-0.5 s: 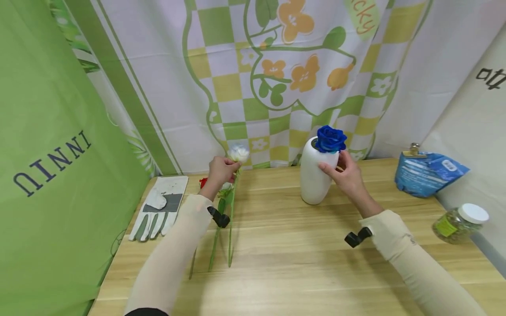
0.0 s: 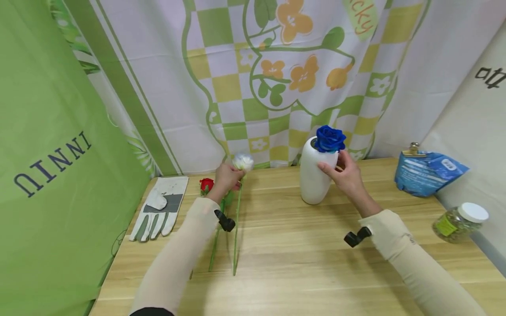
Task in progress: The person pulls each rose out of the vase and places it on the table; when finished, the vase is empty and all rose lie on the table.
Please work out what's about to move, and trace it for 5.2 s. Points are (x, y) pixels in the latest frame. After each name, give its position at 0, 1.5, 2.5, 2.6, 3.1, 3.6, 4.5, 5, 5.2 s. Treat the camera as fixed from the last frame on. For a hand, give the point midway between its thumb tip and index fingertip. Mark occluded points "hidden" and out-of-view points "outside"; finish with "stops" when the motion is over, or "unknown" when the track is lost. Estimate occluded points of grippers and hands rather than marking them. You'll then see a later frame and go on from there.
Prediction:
pale blue and white rose: (241, 178) (244, 194) (237, 179) stops
dark blue rose: (330, 139) (330, 139) (330, 139) (330, 139) (332, 137) (333, 133) (331, 120) (319, 99) (315, 93)
left hand: (248, 174) (243, 190) (289, 148) (299, 144) (329, 146) (331, 142) (325, 128) (317, 109) (314, 103)

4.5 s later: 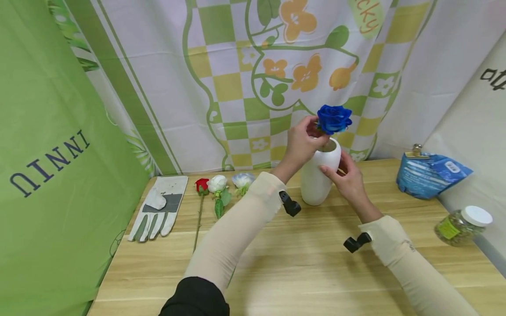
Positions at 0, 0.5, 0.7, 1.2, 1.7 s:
dark blue rose: (334, 120) (322, 99) (318, 93) (323, 81) (331, 56)
left hand: (328, 129) (320, 110) (318, 103) (321, 91) (325, 66)

